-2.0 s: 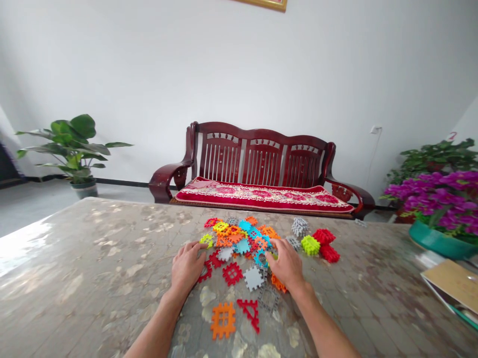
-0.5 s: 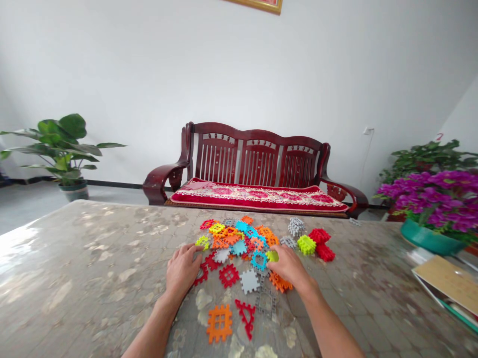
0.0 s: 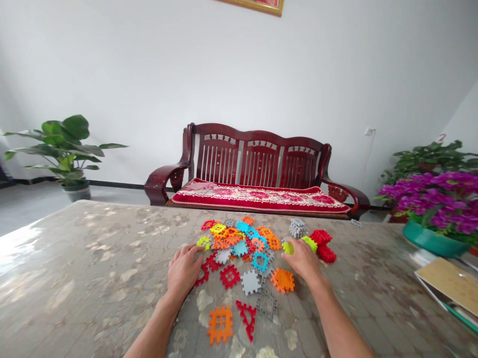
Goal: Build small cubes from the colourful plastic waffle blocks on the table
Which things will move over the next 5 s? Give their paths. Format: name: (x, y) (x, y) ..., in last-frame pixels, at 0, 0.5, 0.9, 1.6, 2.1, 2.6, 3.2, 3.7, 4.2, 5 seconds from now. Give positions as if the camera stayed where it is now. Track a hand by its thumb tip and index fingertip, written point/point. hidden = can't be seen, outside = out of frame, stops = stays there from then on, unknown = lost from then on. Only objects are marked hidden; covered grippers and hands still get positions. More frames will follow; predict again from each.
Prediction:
lime green waffle block: (288, 248) (298, 245) (305, 247) (305, 247) (305, 246) (305, 245) (305, 245) (298, 264) (305, 242) (305, 240)
right hand: (286, 253)/(287, 243) (296, 250)/(299, 240) (311, 245)/(316, 237) (309, 246)/(312, 237) (308, 249)/(309, 243) (310, 251)/(312, 240) (311, 250)/(312, 238) (306, 278)/(297, 259) (307, 249)/(305, 238) (305, 239)/(306, 233)

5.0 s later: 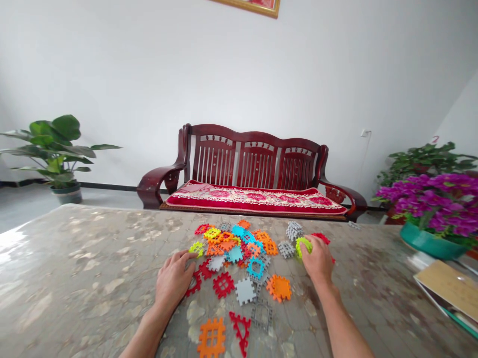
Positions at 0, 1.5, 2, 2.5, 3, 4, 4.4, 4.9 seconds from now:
grey perforated waffle block: hidden (261, 266) (261, 267) (263, 265) (272, 265) (276, 264) (279, 267) (292, 241)
right hand: (302, 243)/(303, 236) (264, 258)/(258, 257) (261, 266)/(258, 262) (264, 275)/(259, 264) (283, 266)/(276, 262) (284, 273)/(274, 260) (289, 276)/(276, 257) (295, 251)/(295, 235)

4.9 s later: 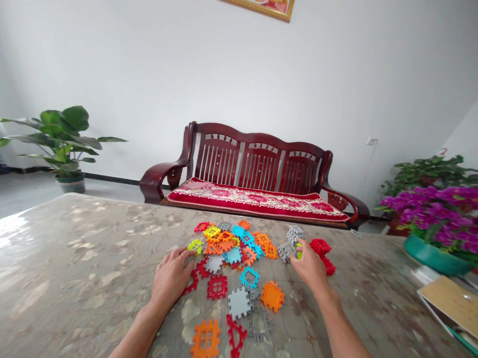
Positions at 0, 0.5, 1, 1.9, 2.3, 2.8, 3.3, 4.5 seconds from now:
grey solid square waffle block: hidden hidden hidden (261, 279) (271, 264) (271, 267) (273, 268) (283, 252)
right hand: (295, 256)/(296, 240) (290, 253)/(296, 239) (273, 269)/(268, 261) (262, 292)/(255, 276) (282, 267)/(273, 262) (270, 273)/(274, 261) (278, 274)/(274, 256) (279, 256)/(275, 252)

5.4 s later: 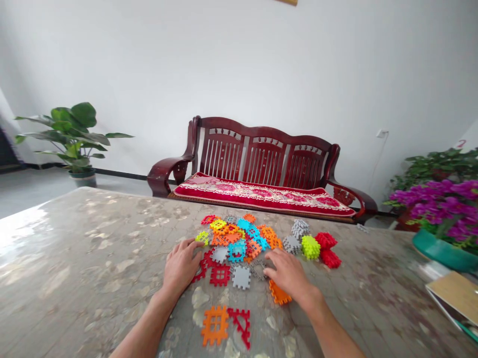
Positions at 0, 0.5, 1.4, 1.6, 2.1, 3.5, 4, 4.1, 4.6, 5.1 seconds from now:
grey grid square waffle block: (264, 268) (268, 264) (292, 243) (292, 243) (292, 243) hidden hidden hidden hidden hidden
light grey solid square waffle block: (241, 277) (241, 277) (241, 277) (241, 277) (241, 277) (241, 277) (241, 277) (241, 277) (245, 262) hidden
orange grid square waffle block: (215, 325) (215, 325) (215, 325) (215, 325) (215, 325) (215, 325) (215, 326) (214, 326) (240, 309) (262, 295)
red triangular waffle block: (241, 323) (241, 323) (241, 323) (241, 323) (241, 323) (241, 323) (246, 323) (247, 323) (252, 323) (253, 323)
right hand: (267, 269)/(264, 262) (268, 272)/(265, 257) (294, 245)/(297, 238) (295, 243)/(298, 237) (294, 242)/(295, 237) (240, 301)/(237, 274) outside/(202, 311) outside/(200, 326) (256, 286)/(246, 287) (256, 265)/(257, 274)

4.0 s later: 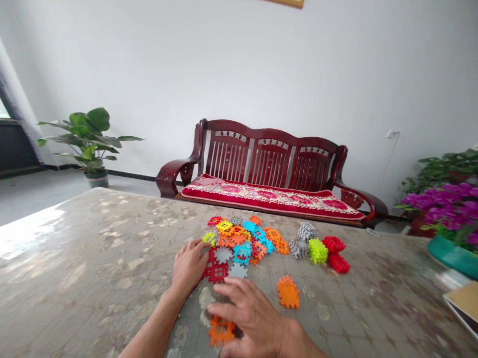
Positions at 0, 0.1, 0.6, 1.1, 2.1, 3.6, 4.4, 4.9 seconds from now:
grey open-frame waffle block: hidden hidden hidden (252, 270) (254, 267) (263, 266) (265, 261) (266, 260)
light grey solid square waffle block: (238, 271) (238, 271) (252, 263) hidden hidden (270, 266) stops
orange grid square waffle block: (222, 327) (221, 327) (246, 311) (268, 298) (275, 300) stops
right hand: outside/(210, 311) outside/(207, 326) (262, 288)/(252, 289) (262, 267)/(263, 276) (257, 274)/(251, 257) (272, 269)/(262, 265) (268, 269)/(263, 256) (271, 268)/(265, 259)

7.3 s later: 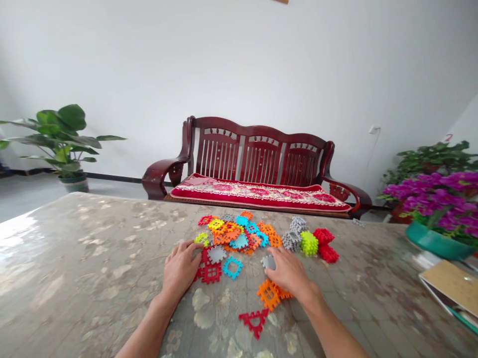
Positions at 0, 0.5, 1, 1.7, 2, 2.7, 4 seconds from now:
light grey solid square waffle block: (268, 263) (270, 250) (298, 218) (297, 222) stops
left hand: (197, 253)/(202, 247) (198, 253)/(202, 247) (197, 253)/(202, 247) (196, 254)/(201, 248) (196, 254)/(201, 249) (196, 254)/(201, 249) (250, 290)/(256, 270)
right hand: (270, 269)/(268, 254) (272, 256)/(270, 237) (298, 218)/(304, 210) (300, 219)/(302, 212) (293, 213)/(294, 210) (297, 211)/(295, 219) (274, 254)/(268, 246)

